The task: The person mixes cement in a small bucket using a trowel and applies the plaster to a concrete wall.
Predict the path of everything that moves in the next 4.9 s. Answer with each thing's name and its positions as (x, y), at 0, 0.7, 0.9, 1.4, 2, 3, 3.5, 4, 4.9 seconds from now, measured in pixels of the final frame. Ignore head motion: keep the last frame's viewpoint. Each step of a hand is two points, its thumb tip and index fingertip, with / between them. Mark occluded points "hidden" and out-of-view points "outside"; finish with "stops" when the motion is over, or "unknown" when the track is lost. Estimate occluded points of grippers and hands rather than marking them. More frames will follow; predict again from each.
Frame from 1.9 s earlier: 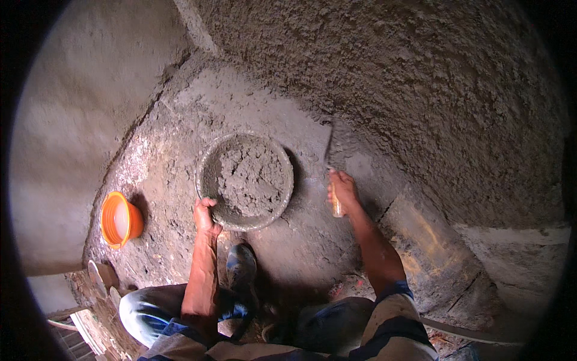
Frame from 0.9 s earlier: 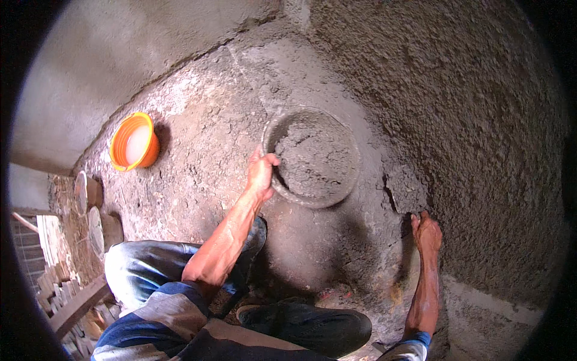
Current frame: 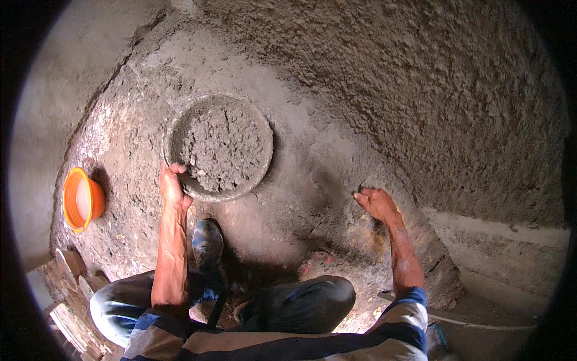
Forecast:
grey cement bucket: (218, 148) (222, 146) (222, 145) (229, 144) (220, 149) (139, 187) stops
trowel with wooden handle: (359, 190) (338, 187) (328, 162) (333, 121) (187, 179) (117, 187) stops
orange plastic bucket: (82, 199) (82, 199) (82, 199) (82, 199) (82, 199) (82, 199) (86, 193) (92, 176) (77, 193)
left hand: (179, 167)/(178, 163) (183, 167)/(181, 164) (182, 167)/(182, 163) (188, 162)/(176, 144) (178, 158)/(168, 146) (116, 174)/(124, 198) (86, 218)/(100, 216) (99, 204)/(98, 206) (72, 235)/(66, 227)
right hand: (359, 194)/(367, 198) (341, 192)/(349, 192) (327, 164)/(336, 165) (354, 127)/(366, 128) (241, 149)/(240, 120) (347, 184)/(345, 179) (289, 168)/(295, 161) (329, 197)/(332, 195) (317, 199)/(326, 196)

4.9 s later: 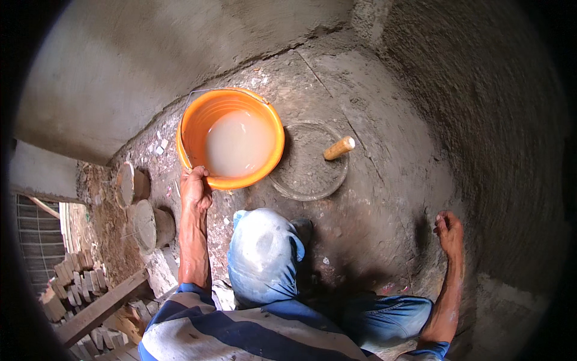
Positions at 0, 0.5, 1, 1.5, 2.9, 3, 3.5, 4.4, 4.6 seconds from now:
trowel with wooden handle: (332, 153) (332, 153) (330, 153) (335, 156) (337, 178) (321, 192) (333, 166) (334, 190) (325, 191)
orange plastic bucket: (231, 138) (248, 128) (247, 122) (228, 135) (193, 156) stops
left hand: (206, 171)/(202, 160) (218, 156)/(213, 141) (216, 151)/(212, 136) (207, 164)/(204, 156) (273, 174)/(278, 167) (278, 177)/(282, 168) (281, 171)/(285, 162) stops
right hand: (440, 216)/(441, 217) (432, 197)/(433, 196) (335, 150)/(337, 143) (348, 156)/(354, 158) (342, 190)/(345, 186) (322, 197)/(325, 195) (349, 168)/(352, 173) (343, 199)/(343, 192) (327, 194)/(324, 197)

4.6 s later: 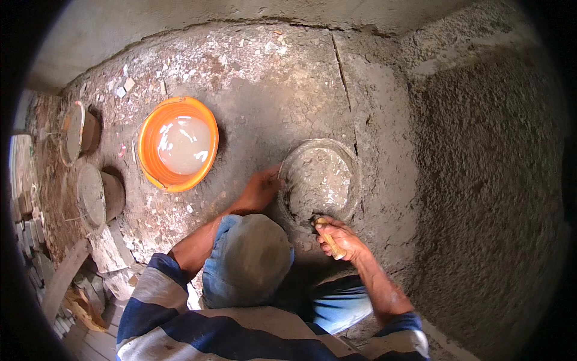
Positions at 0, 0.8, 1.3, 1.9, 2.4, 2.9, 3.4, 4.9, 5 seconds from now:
grey cement bucket: (320, 184) (320, 182) (317, 180) (310, 173) (311, 164) (313, 146) (304, 175) (310, 174) (310, 174)
trowel with wooden handle: (318, 222) (336, 215) (350, 197) (313, 207) (317, 181) hidden hidden (339, 201) (339, 201)
left hand: (282, 185)/(289, 171) (287, 178)/(295, 165) (283, 177)/(294, 163) (267, 179)/(271, 167) (274, 172)/(281, 160) (281, 155)/(287, 146) (268, 164)/(274, 156) (200, 131)/(199, 132) (175, 125)/(177, 126)
right hand: (320, 226)/(313, 224) (352, 229)/(347, 212) (366, 213)/(365, 208) (312, 212)/(307, 212) (328, 196)/(326, 195) (355, 193)/(347, 191) (292, 202)/(280, 202) (363, 165)/(361, 169) (400, 182)/(398, 181)

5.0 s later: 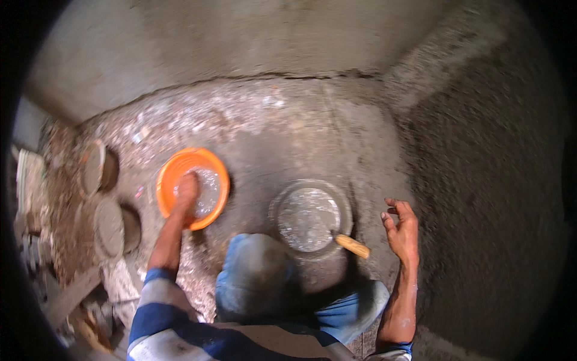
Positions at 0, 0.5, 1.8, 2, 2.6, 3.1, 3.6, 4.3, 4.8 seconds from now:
grey cement bucket: (310, 219) (310, 219) (310, 219) (310, 219) (334, 240) outside (505, 349) hidden hidden
trowel with wooden handle: (339, 238) (339, 238) (339, 238) (339, 238) (339, 238) (379, 355) (460, 311) (441, 325) (447, 340)
left hand: (194, 177)/(195, 178) (185, 154)/(186, 157) (278, 212)/(282, 218) (291, 216)/(293, 218) (293, 256)/(294, 248) outside unknown
right hand: (393, 212)/(391, 211) (436, 270)/(436, 275) (374, 351)/(372, 348) (368, 354)/(366, 351) outside unknown

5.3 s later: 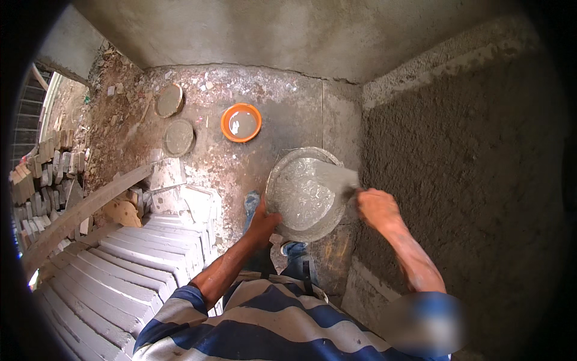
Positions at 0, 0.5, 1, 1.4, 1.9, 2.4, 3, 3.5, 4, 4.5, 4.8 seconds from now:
grey cement bucket: (307, 194) (300, 189) (292, 191) (288, 190) (267, 178) (297, 198) (331, 204) (269, 167) (313, 158) (303, 139) (285, 114)
trowel with wooden handle: (355, 190) (321, 197) (344, 189) (316, 212) (266, 187) (473, 239) (316, 219) (262, 181) (377, 177) (295, 179) (329, 131)
left hand: (280, 218)/(279, 194) (273, 214)/(273, 188) (269, 217)/(266, 192) (266, 214)/(262, 187) (239, 214)/(232, 201) (263, 231)/(262, 223) (292, 225)/(294, 202) (239, 210)/(229, 189) (273, 189)/(269, 176) (260, 169)/(256, 145) (248, 150)/(240, 135)
right hand: (361, 203)/(363, 205) (326, 204)/(326, 203) (343, 204)/(354, 203) (310, 216)/(317, 215) (303, 215)/(303, 202) (486, 238)/(484, 235) (345, 240)/(348, 233) (364, 186)/(359, 188) (427, 191)/(427, 188) (337, 177)/(338, 168) (427, 111)/(416, 112)

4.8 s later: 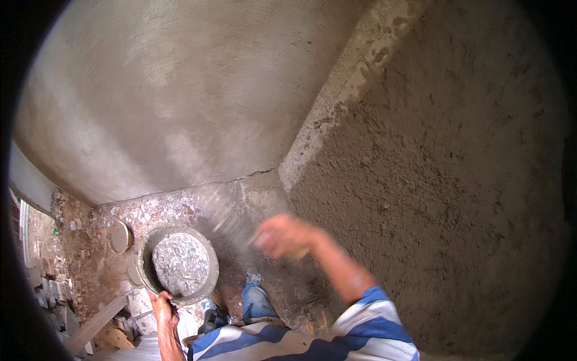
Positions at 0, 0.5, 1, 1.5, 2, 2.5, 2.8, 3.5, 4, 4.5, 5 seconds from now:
grey cement bucket: (178, 264) (218, 260) (196, 268) (195, 270) (221, 293) (188, 316) (226, 326) (243, 354) (230, 360) outside outside
trowel with wooden handle: (250, 238) (279, 247) (216, 285) (436, 263) (245, 310) (285, 317) (458, 317) outside (481, 333) outside outside
left hand: (168, 294)/(160, 283) (195, 285)/(191, 268) (174, 296)/(168, 278) (174, 299)/(170, 288) (191, 314)/(192, 295) (171, 345)/(165, 334) (202, 354)/(198, 344) outside outside outside outside
right hand: (272, 226)/(267, 228) (290, 258)/(293, 252) (228, 295)/(234, 290) (429, 264)/(424, 266) (250, 322)/(253, 315) (313, 311)/(308, 309) (448, 322)/(448, 320) outside (473, 332)/(472, 330) outside outside

